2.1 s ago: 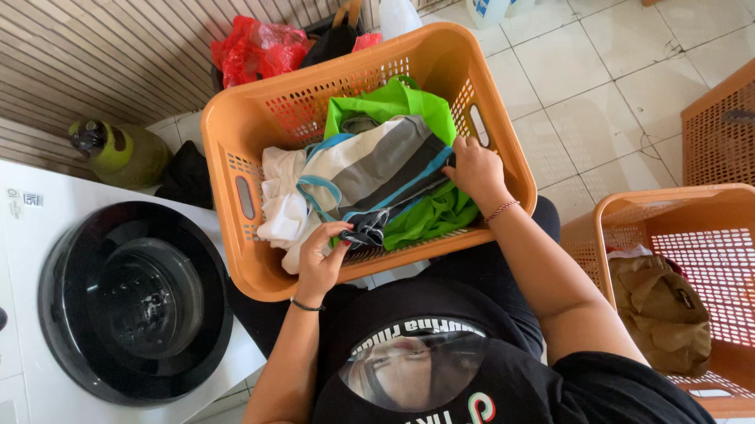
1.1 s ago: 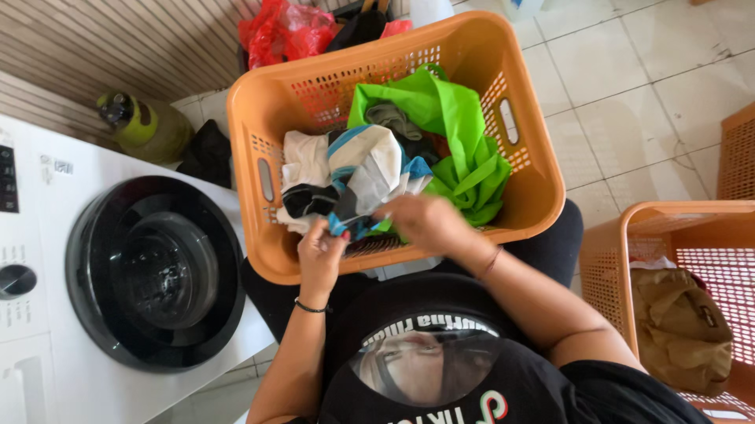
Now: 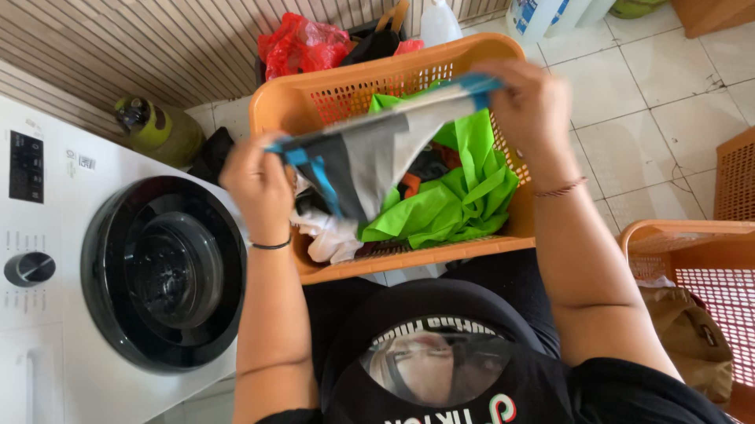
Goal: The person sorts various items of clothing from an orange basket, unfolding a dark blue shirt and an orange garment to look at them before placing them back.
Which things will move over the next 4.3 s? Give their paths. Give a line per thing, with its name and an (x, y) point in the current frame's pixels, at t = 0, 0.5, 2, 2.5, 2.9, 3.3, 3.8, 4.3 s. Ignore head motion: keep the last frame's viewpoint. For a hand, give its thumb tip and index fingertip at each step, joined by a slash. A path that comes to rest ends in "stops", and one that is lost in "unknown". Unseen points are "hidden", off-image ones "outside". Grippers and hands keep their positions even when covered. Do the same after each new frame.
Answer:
grey striped shirt with turquoise trim: (372, 151) (369, 188) (318, 159) (325, 168) (320, 166) (323, 168) (333, 150) (333, 150)
dark blue T-shirt with cartoon print: hidden hidden (413, 162) (413, 162) (417, 163) (434, 151) (443, 175) (363, 211)
left hand: (265, 154)/(280, 139) (409, 266)/(415, 255) (355, 214)/(347, 189) (354, 221)/(359, 201) (358, 220)/(354, 199) (358, 222)/(354, 196) (410, 207)/(385, 153) (312, 184)/(324, 171)
right hand: (498, 88)/(479, 69) (421, 269)/(400, 247) (472, 233)/(463, 224) (425, 179)/(424, 162) (440, 159)/(441, 160) (470, 135)/(468, 137) (499, 136)/(500, 131) (443, 180)/(435, 181)

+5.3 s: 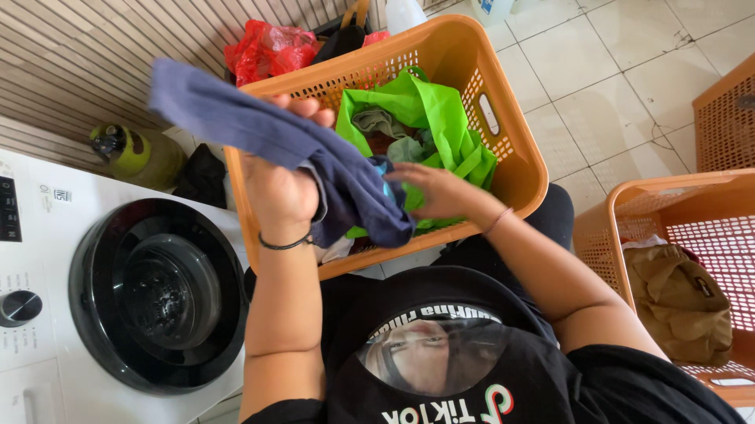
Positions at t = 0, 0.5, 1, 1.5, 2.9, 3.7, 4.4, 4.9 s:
dark blue T-shirt with cartoon print: (309, 153) (311, 156) (396, 197) (397, 193) (397, 110) (398, 142) (394, 145) (405, 144)
left hand: (278, 127)/(281, 101) (200, 169)/(199, 120) (288, 269)/(267, 240) (317, 289)/(292, 255) (310, 214)/(323, 200) (424, 197)/(431, 181) (435, 186)/(437, 174) (410, 187)/(422, 167)
right hand: (410, 216)/(389, 178) (536, 117)/(524, 101) (496, 212)/(487, 206) (477, 188)/(472, 182) (499, 155)/(471, 131) (465, 196)/(458, 180) (456, 183)/(450, 178) (472, 172)/(468, 175)

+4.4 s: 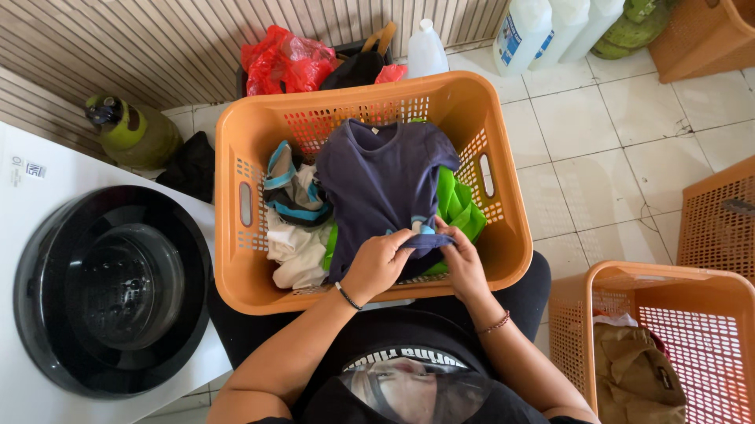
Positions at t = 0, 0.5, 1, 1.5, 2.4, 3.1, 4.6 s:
dark blue T-shirt with cartoon print: (383, 194) (394, 196) (394, 210) (423, 240) (399, 232) (409, 247) (397, 245)
left hand: (414, 247)/(418, 235) (390, 241)/(405, 225) (387, 219)/(393, 201) (414, 223)/(409, 205) (382, 209)/(384, 213) (383, 224)/(369, 210) (382, 237)/(387, 232)
right hand: (439, 241)/(434, 235) (456, 234)/(451, 236) (448, 234)/(447, 219) (467, 219)/(449, 216) (426, 238)/(434, 239) (459, 226)/(453, 226) (419, 251)/(421, 240)

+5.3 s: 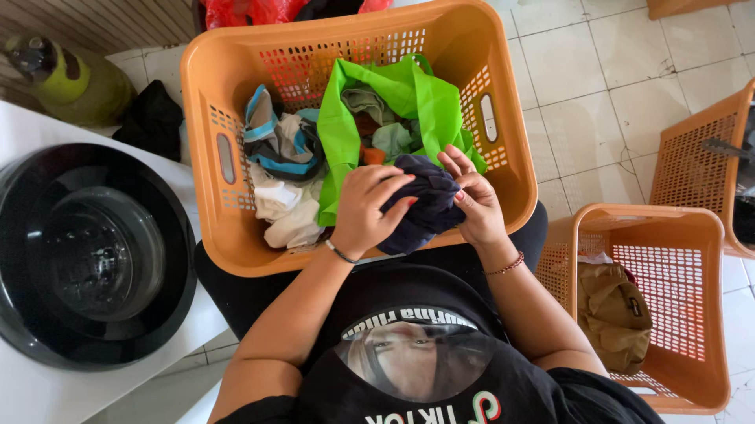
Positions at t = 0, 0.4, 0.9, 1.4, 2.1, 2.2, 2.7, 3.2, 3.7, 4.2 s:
dark blue T-shirt with cartoon print: (419, 203) (417, 203) (417, 202) (425, 198) (416, 199) (420, 198) (448, 192) (433, 191) (473, 183) (456, 193)
left hand: (408, 198)/(409, 181) (388, 182)/(387, 180) (404, 209)/(403, 211) (427, 207)/(421, 196) (387, 175)/(394, 170) (382, 173)/(390, 164) (414, 215)/(409, 174) (411, 219)/(416, 196) (374, 198)/(378, 194) (418, 195)/(413, 164)
right hand: (454, 193)/(455, 191) (458, 186)/(461, 183) (447, 188)/(451, 180) (462, 180)/(456, 181) (447, 201)/(447, 194) (473, 187)/(474, 181) (522, 154)/(535, 139) (458, 191)/(458, 182) (556, 127)/(555, 123) (504, 153)/(498, 154)

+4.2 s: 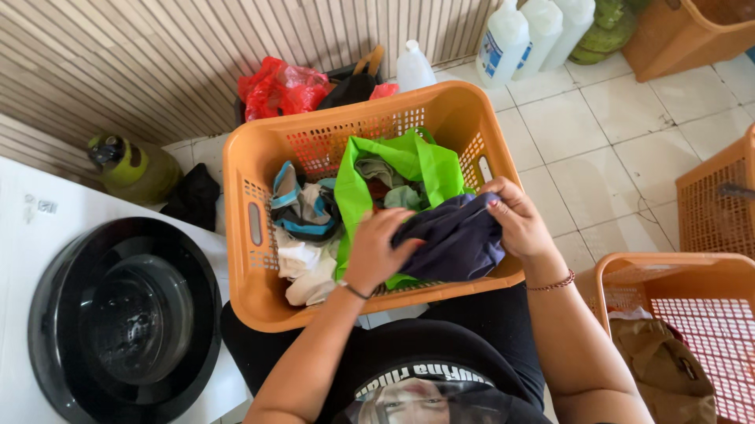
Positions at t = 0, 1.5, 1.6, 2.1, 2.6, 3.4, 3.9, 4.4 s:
dark blue T-shirt with cartoon print: (452, 238) (420, 229) (425, 231) (398, 227) (418, 214) (413, 226) (405, 224) (419, 223)
left hand: (417, 242)/(410, 215) (410, 220)/(411, 201) (434, 236)/(432, 209) (392, 164)/(388, 171) (389, 187)/(387, 194) (374, 215)/(385, 200) (370, 212)/(340, 184) (396, 233)/(397, 227)
right hand: (489, 199)/(484, 201) (468, 208)/(464, 213) (465, 207)/(460, 211) (435, 217)/(436, 214) (419, 234)/(411, 222) (404, 251)/(398, 242) (446, 217)/(454, 205) (412, 255)/(397, 226)

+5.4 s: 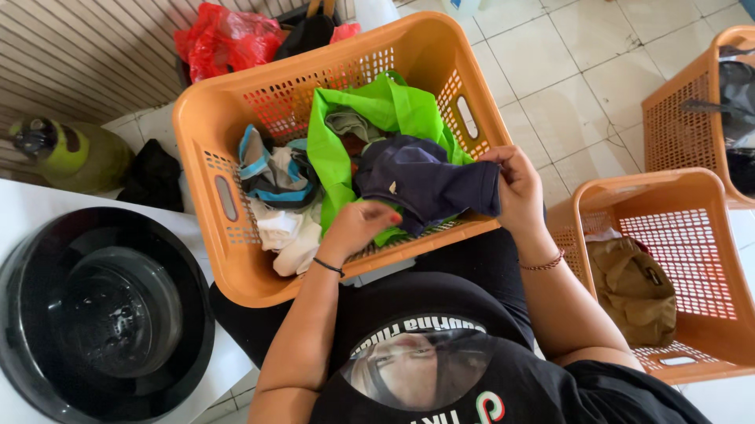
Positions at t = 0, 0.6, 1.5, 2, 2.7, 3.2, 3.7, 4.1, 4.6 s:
dark blue T-shirt with cartoon print: (422, 183) (401, 172) (399, 171) (344, 192) (338, 195) (354, 171) (330, 175) (336, 183) (316, 160)
left hand: (395, 218)/(395, 216) (410, 213)/(404, 205) (393, 196)/(395, 155) (299, 212)/(298, 199) (288, 218)/(276, 199) (264, 200)/(205, 182) (363, 212)/(350, 201) (303, 220)/(296, 216) (174, 195)/(177, 181)
right hand: (487, 164)/(487, 157) (446, 205)/(438, 172) (440, 178)/(439, 160) (609, 411)/(591, 380) (414, 215)/(425, 187) (430, 148)/(435, 149) (377, 211)/(360, 195) (396, 200)/(377, 182) (442, 114)/(421, 95)

